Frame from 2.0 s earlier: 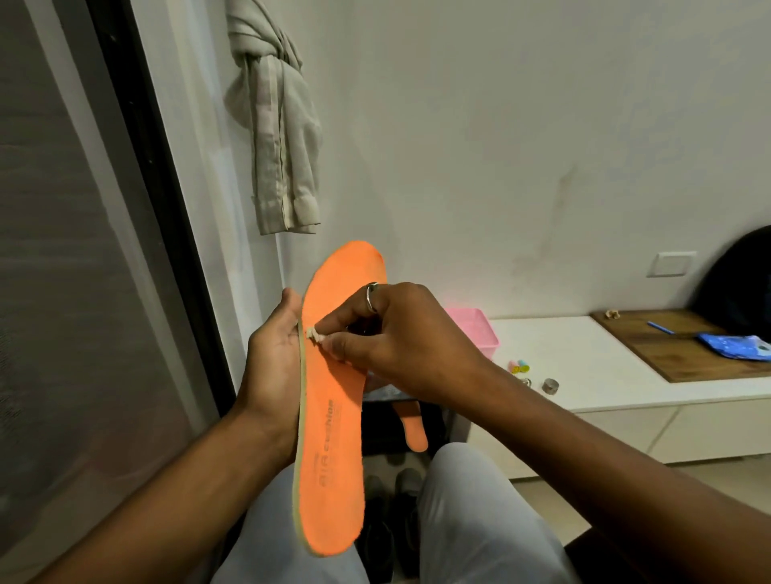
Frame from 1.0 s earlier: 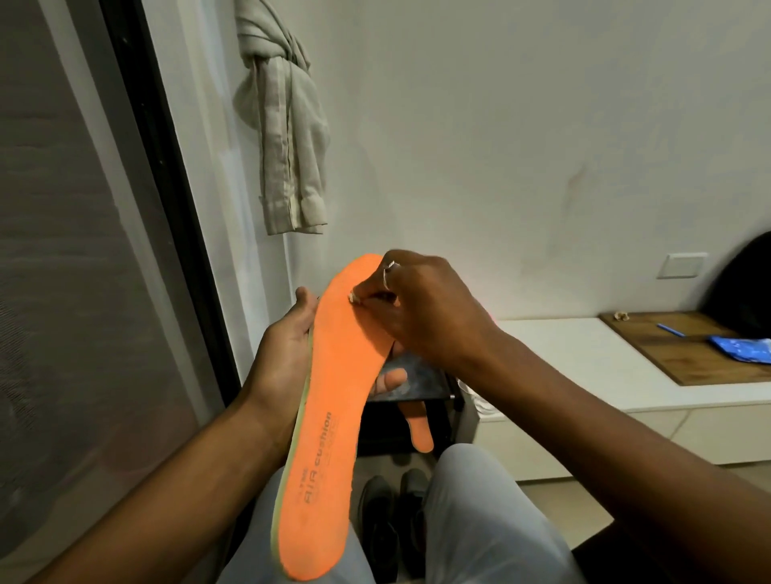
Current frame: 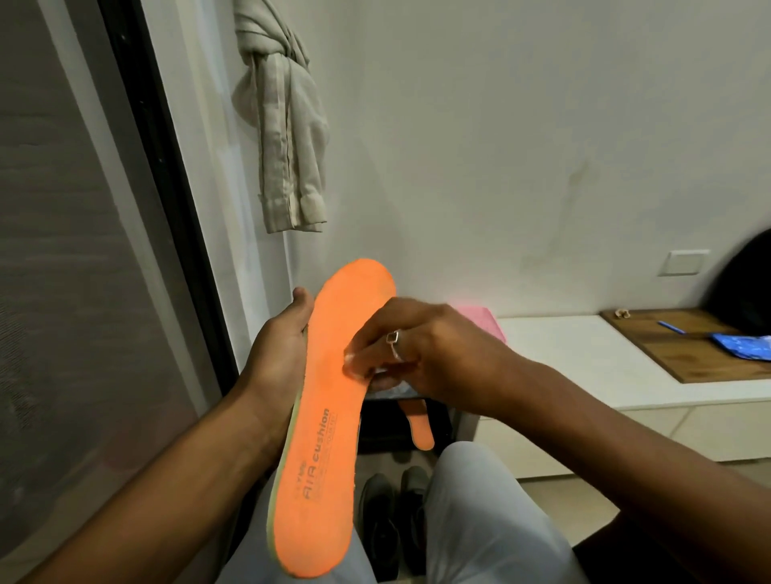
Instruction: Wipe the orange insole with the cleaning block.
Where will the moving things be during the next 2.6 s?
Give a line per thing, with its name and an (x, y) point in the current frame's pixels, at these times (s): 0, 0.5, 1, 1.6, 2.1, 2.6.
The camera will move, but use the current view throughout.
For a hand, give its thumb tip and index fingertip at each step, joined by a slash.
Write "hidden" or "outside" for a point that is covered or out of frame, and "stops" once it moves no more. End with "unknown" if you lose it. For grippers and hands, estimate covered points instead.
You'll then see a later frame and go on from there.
small beige cleaning block: (349, 359) (353, 295) (313, 344) (310, 362) (324, 310) (329, 303)
left hand: (306, 284)/(366, 318) (318, 277)/(387, 310) (304, 285)/(384, 318) (284, 270)/(372, 314) (324, 275)/(392, 301) (323, 278)/(401, 308)
right hand: (372, 370)/(354, 360) (365, 295)/(356, 287) (333, 343)/(317, 330) (332, 358)/(314, 348) (343, 309)/(333, 299) (347, 307)/(335, 298)

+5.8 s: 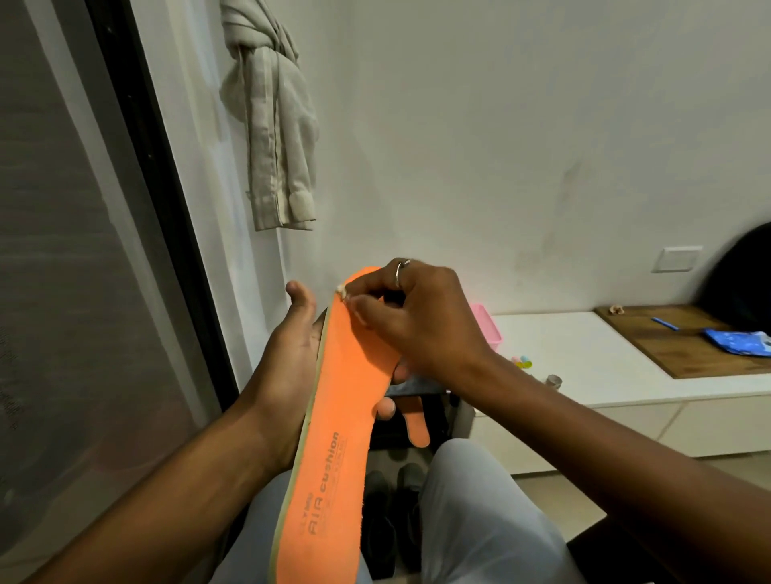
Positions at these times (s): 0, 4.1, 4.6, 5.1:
small beige cleaning block: (342, 291) (372, 275) (395, 261) (332, 294)
left hand: (307, 272)/(401, 317) (327, 287)/(364, 305) unknown
right hand: (357, 297)/(349, 289) (389, 275)/(381, 270) (412, 259)/(399, 257) (358, 300)/(344, 292)

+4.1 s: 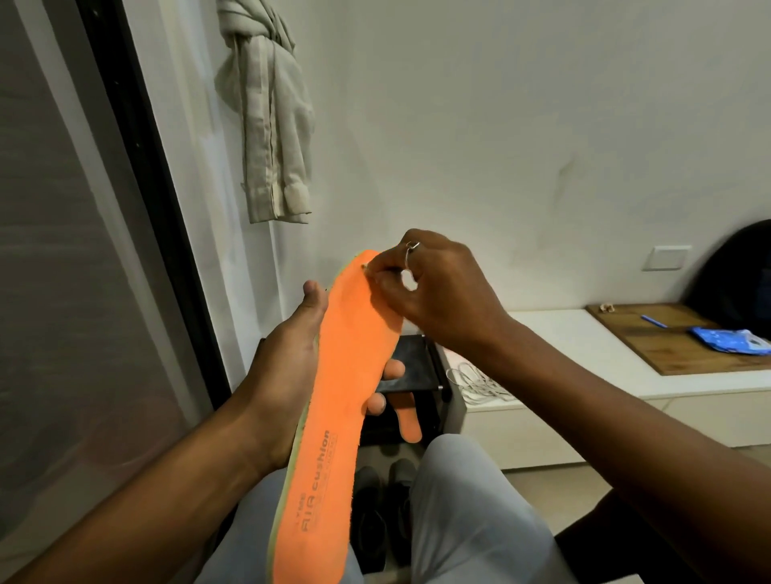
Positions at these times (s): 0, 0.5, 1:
small beige cleaning block: (365, 269) (388, 255) (324, 287)
right hand: (382, 269)/(374, 264) (405, 253)/(393, 251) (350, 293)/(336, 285)

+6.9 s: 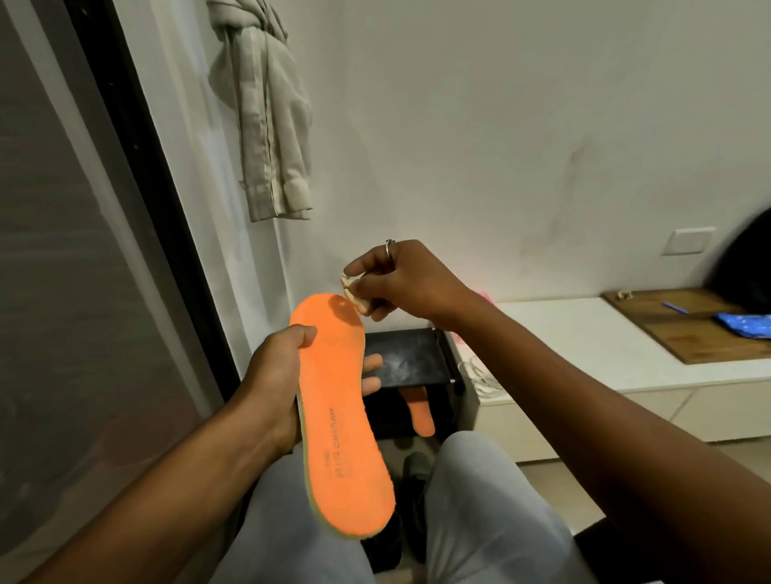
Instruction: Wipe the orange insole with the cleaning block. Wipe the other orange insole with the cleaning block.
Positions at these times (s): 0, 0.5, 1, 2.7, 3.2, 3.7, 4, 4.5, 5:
orange insole: (336, 412) (346, 414) (352, 415) hidden (383, 419) stops
orange insole: (419, 409) (419, 409) (419, 409) (419, 409) (416, 405) (413, 400) (416, 415) (381, 377) (354, 268)
small beige cleaning block: (353, 291) (358, 303) (389, 341) (425, 338) (426, 338) (427, 338) (434, 334) (417, 313) (363, 261)
right hand: (357, 285)/(353, 277) (361, 290)/(346, 290) (391, 336)/(383, 334) (428, 338)/(426, 335) unknown

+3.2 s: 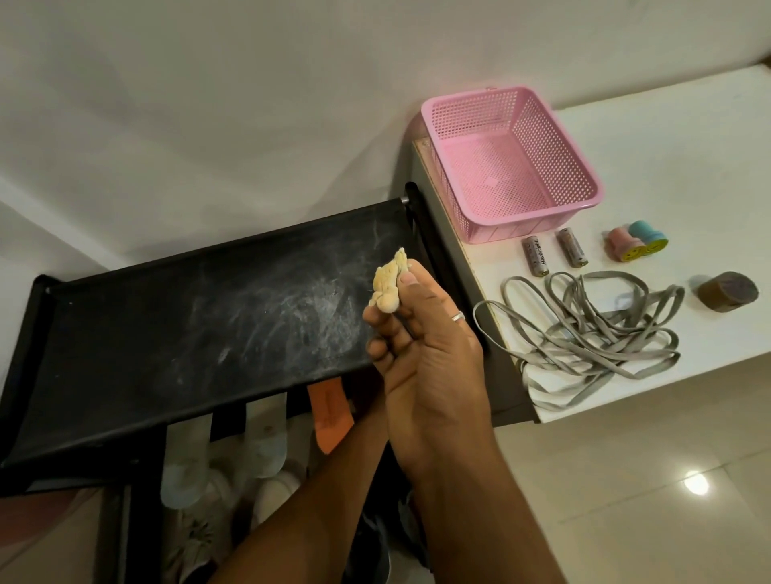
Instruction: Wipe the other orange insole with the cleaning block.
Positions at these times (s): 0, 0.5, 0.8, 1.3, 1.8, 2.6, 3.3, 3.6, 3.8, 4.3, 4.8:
orange insole: (384, 378) (378, 369) (386, 417) (212, 565) hidden hidden hidden hidden hidden hidden hidden
small beige cleaning block: (389, 282) (392, 281) (412, 267) (310, 278) hidden hidden hidden hidden hidden hidden hidden

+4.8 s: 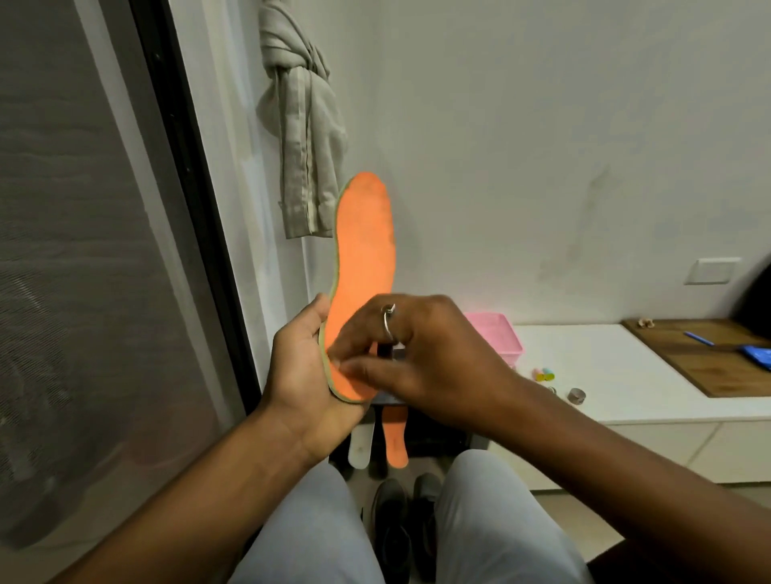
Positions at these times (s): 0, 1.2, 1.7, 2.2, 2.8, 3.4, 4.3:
orange insole: (361, 284) (368, 294) (374, 288) (357, 292) (371, 291) (369, 286) (376, 301)
small beige cleaning block: (336, 362) (350, 361) (371, 338) (362, 353) (363, 336) (350, 367) (366, 356)
left hand: (330, 293)/(392, 297) (340, 288)/(404, 298) (341, 294)/(403, 297) (330, 290)/(393, 296) (345, 298)/(404, 304) (355, 296)/(403, 305) (348, 301)/(401, 302)
right hand: (355, 359)/(342, 347) (361, 361)/(351, 352) (379, 338)/(371, 333) (369, 355)/(365, 348) (367, 335)/(363, 325) (358, 365)/(346, 352) (375, 349)/(363, 344)

